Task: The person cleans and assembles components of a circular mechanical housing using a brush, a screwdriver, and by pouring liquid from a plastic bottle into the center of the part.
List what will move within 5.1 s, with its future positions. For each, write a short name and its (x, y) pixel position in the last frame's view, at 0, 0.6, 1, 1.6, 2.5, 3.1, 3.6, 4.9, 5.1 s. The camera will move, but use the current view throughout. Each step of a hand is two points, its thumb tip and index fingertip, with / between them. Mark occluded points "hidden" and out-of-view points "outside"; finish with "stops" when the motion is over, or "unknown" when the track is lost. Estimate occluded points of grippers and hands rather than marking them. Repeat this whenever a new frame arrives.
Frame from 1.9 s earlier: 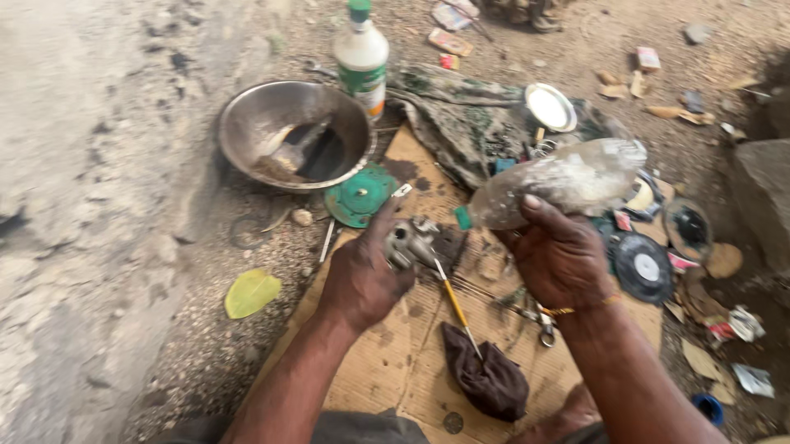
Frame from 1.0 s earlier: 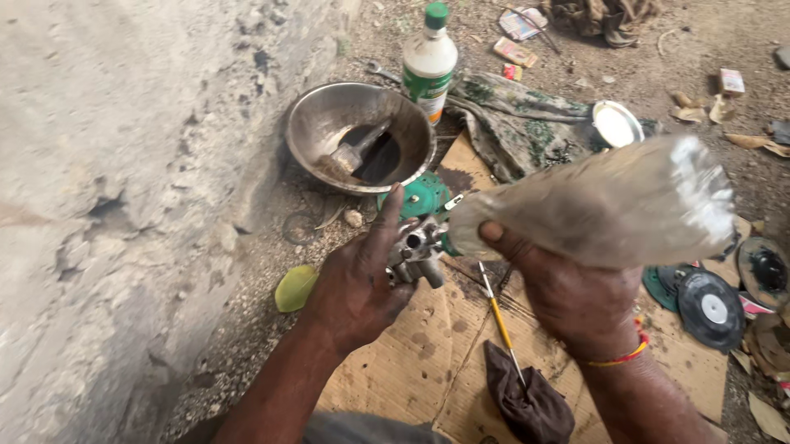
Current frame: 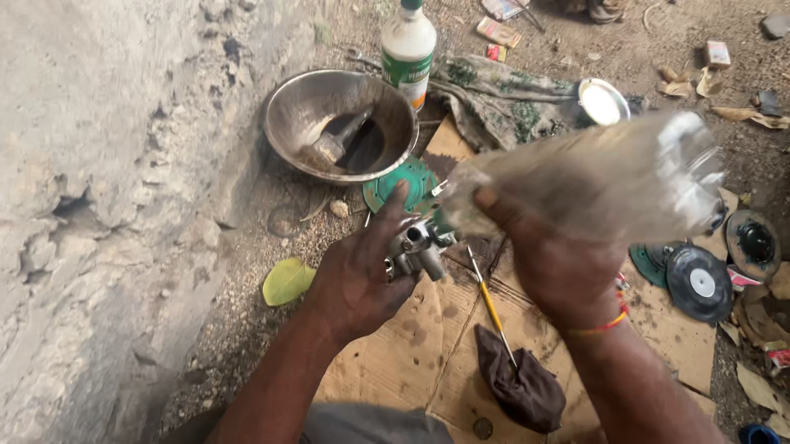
clear plastic bottle with green cap: (588, 183) (563, 214) (593, 170) (613, 205) (573, 232) (557, 236) (552, 231) (681, 146) (678, 133)
circular metal housing: (415, 248) (415, 287) (446, 277) (425, 264) (421, 274) (426, 270) (432, 273) (411, 210) (423, 215)
left hand: (411, 285)/(396, 182) (425, 254)/(409, 226) (397, 222)/(415, 229) (439, 302)/(409, 184) (441, 299)/(408, 185) (444, 302)/(419, 203) (446, 306)/(412, 192) (351, 212)/(376, 205) (361, 209)/(376, 201)
right hand: (484, 194)/(490, 180) (463, 232)/(508, 196) (496, 189)/(520, 158) (492, 225)/(491, 203) (476, 238)/(484, 215) (489, 212)/(479, 208) (494, 213)/(488, 206) (626, 146)/(617, 135) (622, 145)/(633, 132)

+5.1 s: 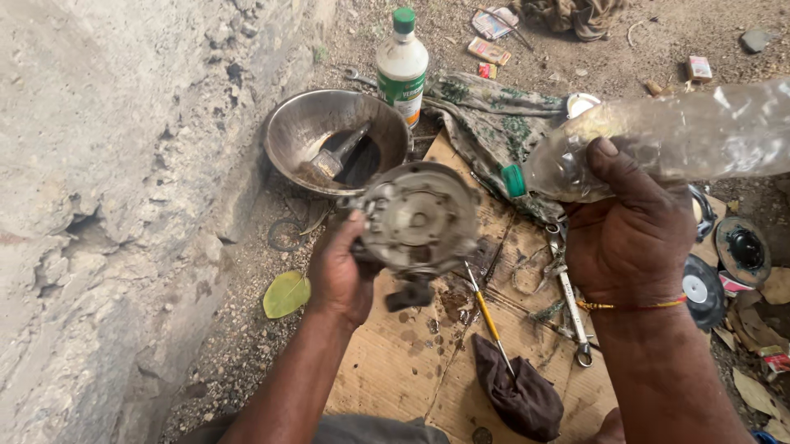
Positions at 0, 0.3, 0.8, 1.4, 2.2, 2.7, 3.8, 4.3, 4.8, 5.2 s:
clear plastic bottle with green cap: (657, 138) (636, 134) (600, 145) (583, 151) (569, 156) (566, 158) (599, 146) (613, 147) (607, 132) (555, 146)
circular metal housing: (418, 221) (440, 243) (444, 221) (455, 226) (457, 228) (458, 229) (459, 227) (487, 230) (473, 225) (472, 227)
left hand: (358, 216)/(373, 207) (390, 226)/(387, 197) (406, 250)/(402, 211) (414, 254)/(405, 208) (417, 256)/(407, 207) (418, 254)/(409, 208) (413, 246)/(410, 211) (433, 253)/(434, 221) (440, 254)/(433, 224) (442, 258)/(431, 226)
right hand: (605, 151)/(615, 138) (540, 166)/(554, 165) (505, 179)/(523, 162) (497, 191)/(527, 156) (491, 197)/(517, 162) (491, 198)/(515, 166) (512, 178)/(530, 175) (549, 178)/(559, 151) (529, 174)/(541, 171) (500, 193)/(522, 157)

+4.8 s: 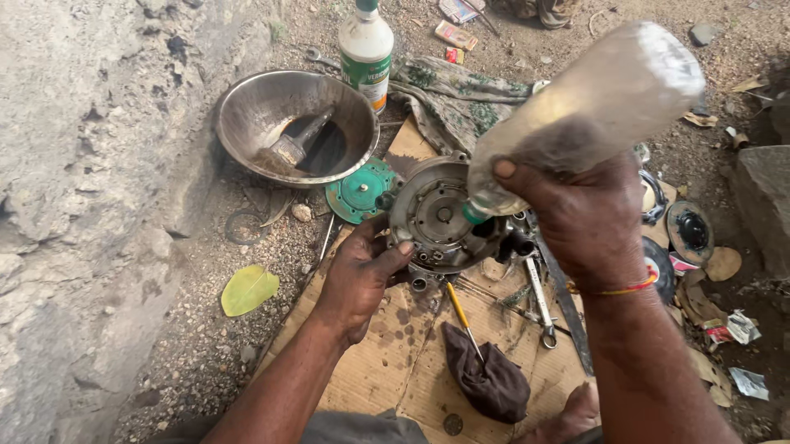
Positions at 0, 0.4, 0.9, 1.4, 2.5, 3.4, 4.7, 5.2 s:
clear plastic bottle with green cap: (583, 116) (530, 131) (516, 142) (508, 149) (504, 151) (501, 150) (532, 132) (547, 127)
right hand: (504, 160)/(516, 157) (474, 181)/(497, 143) (463, 187)/(482, 153) (460, 189)/(480, 162) (459, 191)/(474, 167) (460, 194)/(475, 165) (475, 171)/(492, 144) (483, 167)/(504, 141)

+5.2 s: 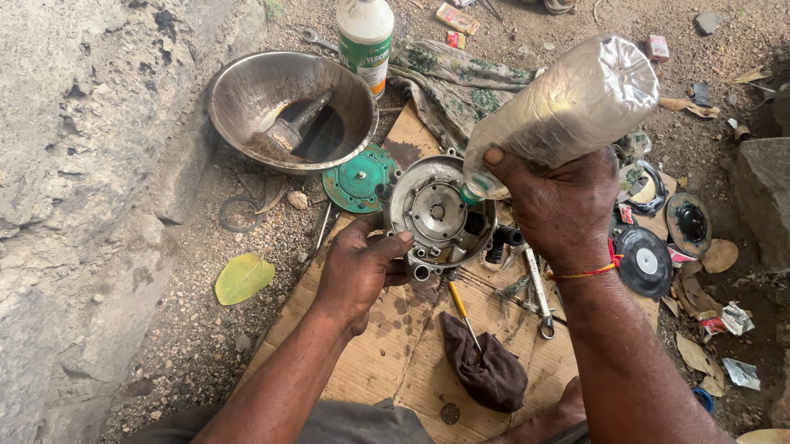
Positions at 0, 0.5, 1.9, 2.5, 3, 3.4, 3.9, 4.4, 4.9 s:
clear plastic bottle with green cap: (559, 113) (575, 107) (631, 127) (611, 123) (599, 120) (554, 130) (542, 133) (525, 134) (527, 131)
circular metal housing: (438, 212) (437, 216) (410, 217) (417, 213) (421, 203) stops
left hand: (409, 235)/(404, 219) (411, 237)/(399, 218) (388, 228)/(384, 213) (393, 229)/(388, 212) (401, 234)/(386, 213) stops
right hand: (491, 155)/(513, 128) (500, 141)/(514, 146) (592, 132)/(580, 126) (567, 138)/(578, 100) (552, 130)/(559, 112) (496, 157)/(509, 133) (478, 160)/(494, 142) (468, 167)/(485, 138) (471, 166)/(482, 143)

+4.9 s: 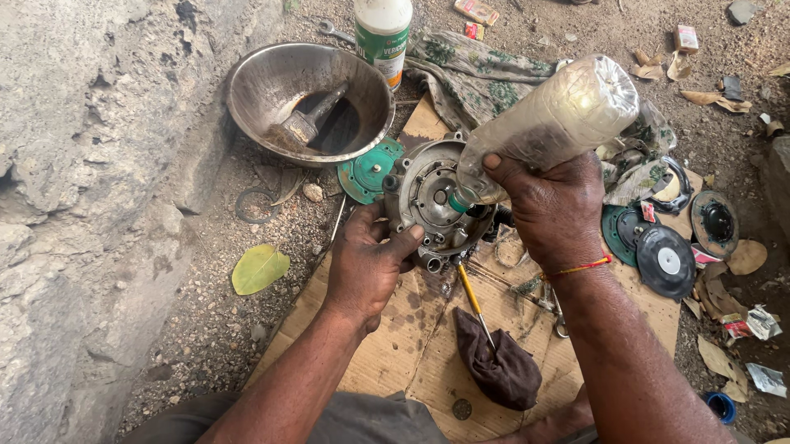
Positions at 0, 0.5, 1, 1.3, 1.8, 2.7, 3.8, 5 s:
clear plastic bottle with green cap: (548, 126) (546, 128) (543, 125) (569, 116) (579, 135) (515, 143) (570, 130) (511, 168)
circular metal housing: (442, 199) (444, 200) (445, 200) (428, 190) (405, 199) (416, 236) (438, 252) (421, 253)
left hand: (420, 231)/(401, 205) (423, 231)/(402, 206) (425, 232)/(404, 207) (402, 223)/(404, 217) (379, 212)/(407, 221) (401, 216)/(400, 229) (417, 213)/(410, 226) (418, 218)/(391, 227)
right hand: (489, 162)/(500, 137) (488, 165)/(499, 141) (485, 161)/(495, 139) (494, 152)/(511, 150) (489, 180)/(520, 131) (460, 186)/(476, 157) (497, 165)/(518, 142) (462, 188)/(455, 159)

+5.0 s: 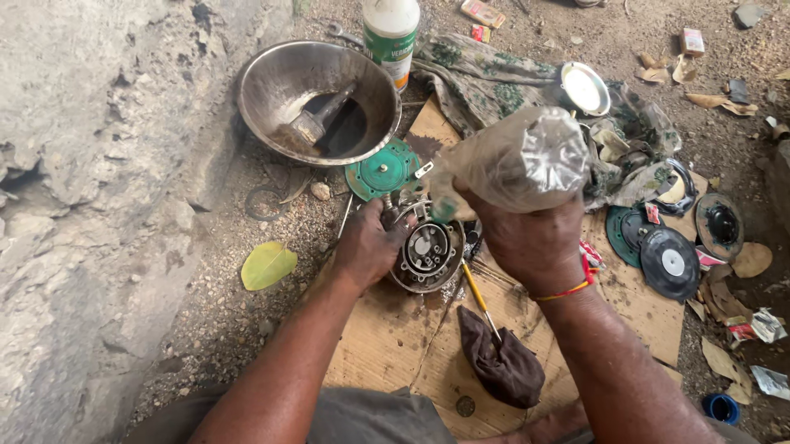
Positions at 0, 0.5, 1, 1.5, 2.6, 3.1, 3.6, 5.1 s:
clear plastic bottle with green cap: (511, 165) (513, 162) (524, 153) (529, 145) (571, 117) (539, 154) (586, 138) (641, 103)
circular metal housing: (423, 249) (422, 263) (417, 265) (418, 235) (426, 233) (427, 228) (434, 234) (426, 242)
left hand: (420, 215)/(394, 224) (406, 217)/(404, 226) (425, 231)/(399, 219) (425, 234)/(418, 207) (428, 225)/(404, 230) (440, 234)/(411, 202) (386, 189)/(403, 208) (372, 197)/(392, 191)
right hand: (464, 185)/(456, 156) (470, 188)/(455, 171) (481, 181)/(484, 170) (479, 179)/(507, 148) (507, 152)/(519, 142) (512, 162)/(529, 139) (573, 134)/(578, 108) (555, 133)/(571, 120)

